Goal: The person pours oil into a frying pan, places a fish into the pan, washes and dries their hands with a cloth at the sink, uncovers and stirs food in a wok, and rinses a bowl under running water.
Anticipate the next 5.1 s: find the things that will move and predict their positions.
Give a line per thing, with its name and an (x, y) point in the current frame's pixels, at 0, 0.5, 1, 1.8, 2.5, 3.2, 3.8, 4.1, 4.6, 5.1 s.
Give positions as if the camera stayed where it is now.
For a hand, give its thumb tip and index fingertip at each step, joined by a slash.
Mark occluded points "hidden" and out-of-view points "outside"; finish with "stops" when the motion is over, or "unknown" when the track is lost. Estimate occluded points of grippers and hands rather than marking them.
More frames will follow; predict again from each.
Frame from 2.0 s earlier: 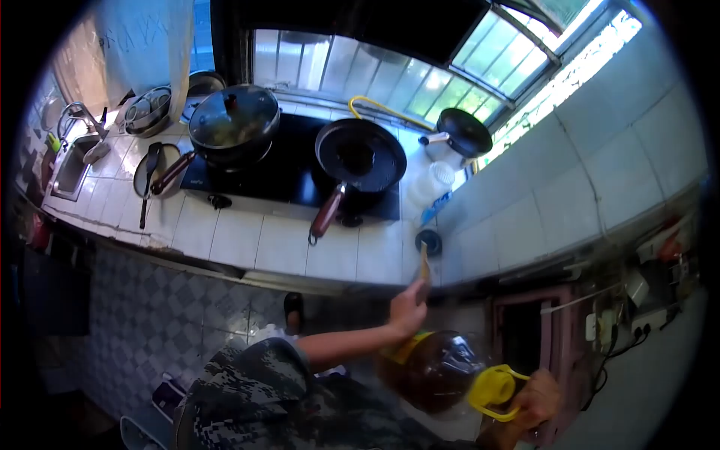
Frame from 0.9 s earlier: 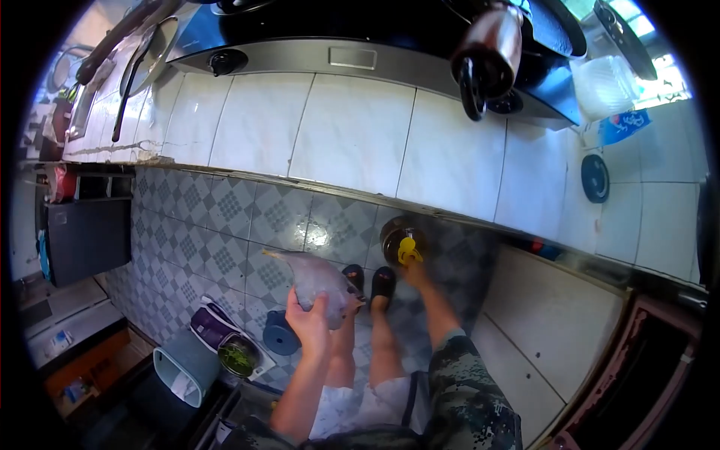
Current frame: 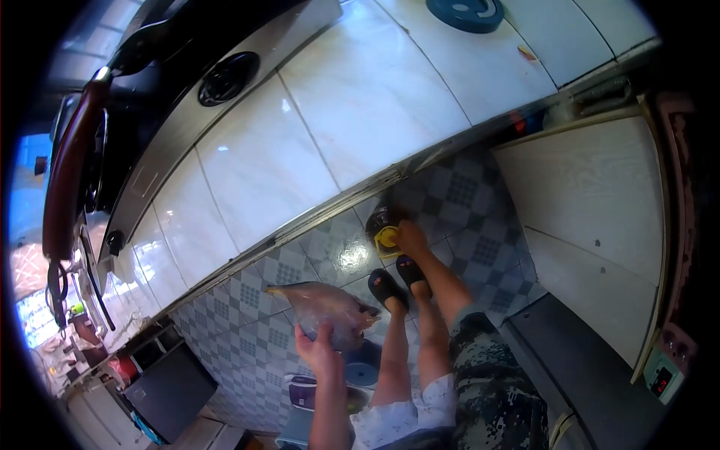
cooking oil bottle with yellow cap: (386, 228) (393, 226) (386, 203) hidden hidden hidden hidden hidden hidden hidden
raw fish: (328, 312) (339, 306) (318, 320) (317, 321) (330, 302) (209, 401) (133, 379) (105, 359) (96, 351) (89, 344)
black frying pan with brown handle: (169, 34) (169, 34) (169, 34) (169, 34) (169, 34) (169, 34) outside outside outside outside
left hand: (326, 322)/(312, 311) (333, 316)/(317, 304) (315, 333)/(298, 318) (316, 334)/(299, 322) (331, 320)/(313, 307) (205, 405)/(184, 391) (125, 380)/(115, 366) (99, 359)/(92, 345) (89, 351)/(82, 337) (79, 343)/(74, 329)
right hand: (391, 240)/(399, 233) (386, 256)/(392, 249) (366, 215)/(371, 215) (344, 161)/(349, 151) (350, 164)/(350, 144) (460, 304)/(457, 302) (60, 153)/(83, 144) (93, 82)/(111, 69) (113, 83)/(137, 55) (104, 74)/(136, 40)

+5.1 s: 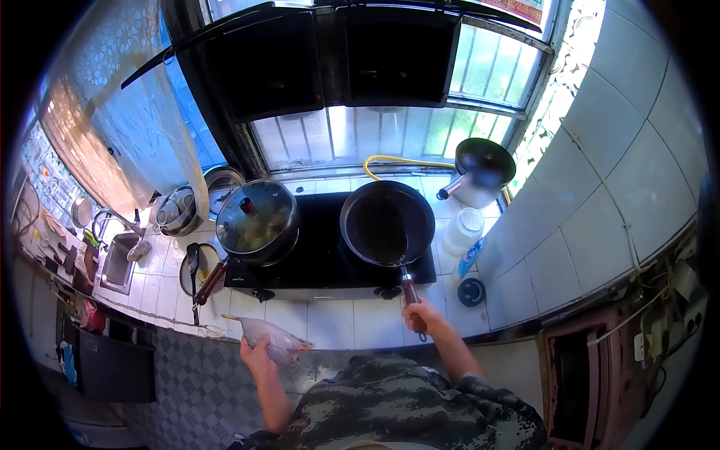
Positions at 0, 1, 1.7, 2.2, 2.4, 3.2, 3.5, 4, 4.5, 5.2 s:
raw fish: (273, 341) (271, 336) (266, 341) (269, 334) (270, 334) (277, 332) (270, 339) (270, 339) (274, 325) (325, 255)
left hand: (267, 337)/(252, 325) (262, 332)/(248, 320) (259, 338)/(247, 326) (261, 330)/(249, 318) (262, 329)/(249, 317) (269, 330)/(255, 315) (264, 336)/(250, 324) (262, 337)/(248, 324) (266, 324)/(252, 310) (319, 247)/(309, 226)
right hand: (406, 311)/(408, 304) (425, 313)/(416, 308) (424, 298)/(422, 293) (420, 309)/(419, 301) (420, 311)/(420, 307) (423, 300)/(421, 295) (424, 293)/(422, 290) (412, 304)/(409, 300) (401, 299)/(396, 294) (405, 297)/(401, 297)

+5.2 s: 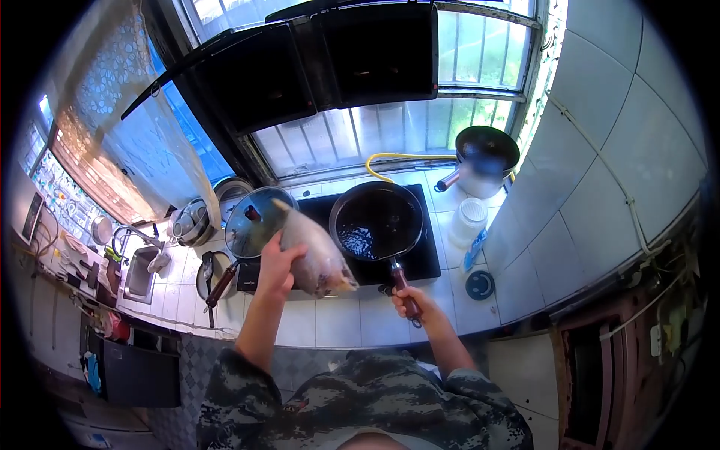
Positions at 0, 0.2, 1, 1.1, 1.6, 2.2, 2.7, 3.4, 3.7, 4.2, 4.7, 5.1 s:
raw fish: (313, 254) (333, 242) (378, 228) (382, 222) (386, 226) (385, 219) stops
left hand: (305, 247)/(297, 227) (327, 236)/(320, 213) (364, 215)/(362, 196) (366, 216)/(364, 200) (370, 215)/(366, 210) (318, 242)/(305, 218) (247, 361)/(245, 363) (204, 392)/(199, 386) (203, 395)/(197, 388) (202, 392)/(195, 384) (204, 391)/(197, 382) (210, 394)/(203, 385)
right hand: (400, 292)/(397, 293) (406, 293)/(403, 294) (404, 231)/(403, 233) (405, 226)/(411, 223) (397, 214)/(400, 214) (430, 196)/(438, 181) (396, 274)/(405, 277) (370, 281)/(377, 294) (367, 283)/(374, 298) (363, 282)/(369, 293) (369, 280)/(373, 289) (393, 300)/(395, 308)

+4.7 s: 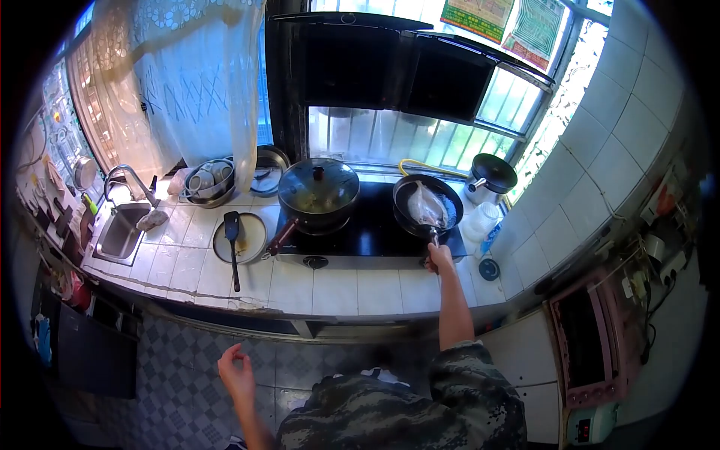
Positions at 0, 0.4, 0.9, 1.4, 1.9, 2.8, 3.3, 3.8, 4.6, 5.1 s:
left hand: (246, 361)/(239, 348) (252, 366)/(243, 353) (276, 341)/(267, 328) (282, 338)/(273, 326) (278, 343)/(267, 330) (193, 399)/(180, 394) (116, 362)/(109, 359) (80, 334)/(76, 330) (119, 227)/(124, 230) (134, 221)/(136, 222)
right hand: (430, 245)/(430, 254) (433, 272)/(431, 280) (431, 266)/(429, 270) (429, 267)/(431, 269) (427, 269)/(433, 269) (243, 341)/(248, 337) (144, 309)/(148, 306) (115, 276)/(118, 269) (156, 179)/(160, 184) (135, 223)/(139, 221)

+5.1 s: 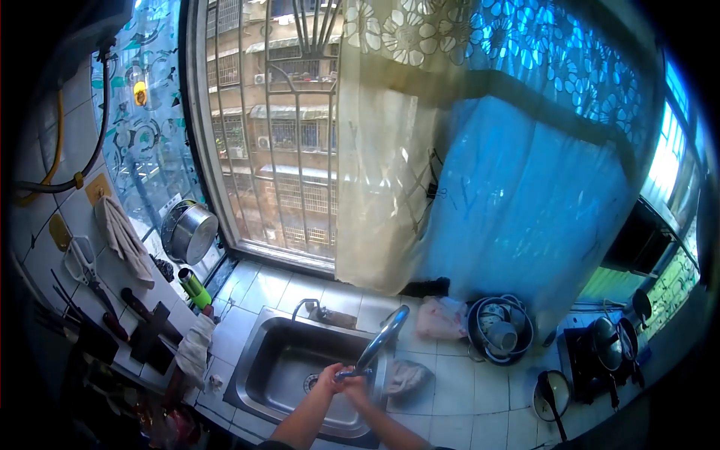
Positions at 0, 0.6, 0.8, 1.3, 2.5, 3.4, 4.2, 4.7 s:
off-white hand towel: (124, 240) (124, 240) (124, 240) (124, 240) (124, 240) (130, 205) (236, 348) (207, 423)
left hand: (337, 363)/(341, 365) (330, 363)/(344, 367) (334, 361)/(345, 366) (341, 382)/(337, 379) (293, 394)/(285, 380) (220, 371)/(228, 364) (226, 332)/(236, 328) (183, 418)/(170, 416)
right hand: (348, 370)/(350, 365) (328, 373)/(327, 373) (328, 365)/(326, 368) (368, 368)/(369, 367) (317, 405)/(311, 387) (110, 150)/(119, 152) (175, 371)/(180, 351) (160, 449)/(162, 431)

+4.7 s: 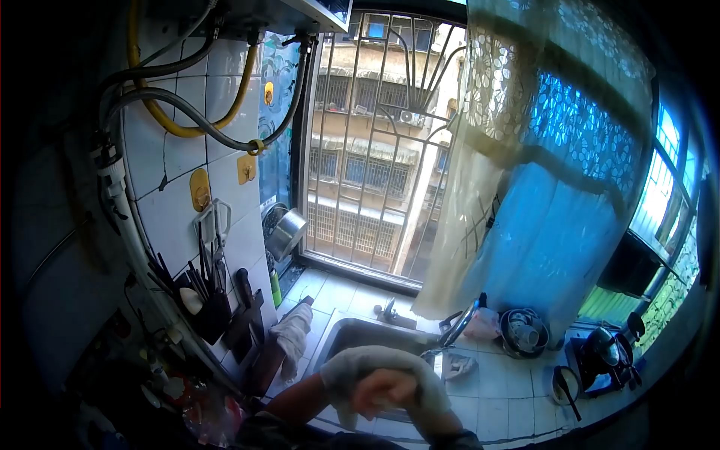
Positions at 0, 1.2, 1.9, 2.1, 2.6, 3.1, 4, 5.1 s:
off-white hand towel: (380, 373) (371, 361) (368, 337) (397, 338) (349, 316) (253, 205) (255, 214) hidden
left hand: (350, 378)/(345, 374) (368, 339)/(375, 335) (400, 319)/(400, 310) (421, 346)/(406, 306) (341, 300)/(331, 288) (285, 322)/(293, 317) (393, 408)/(395, 407) (593, 446)/(594, 447)
right hand: (399, 380)/(371, 377) (391, 329)/(386, 354) (393, 311)/(373, 309) (392, 344)/(373, 343) (304, 285)/(303, 282) (249, 177)/(260, 174) (422, 387)/(424, 389) outside

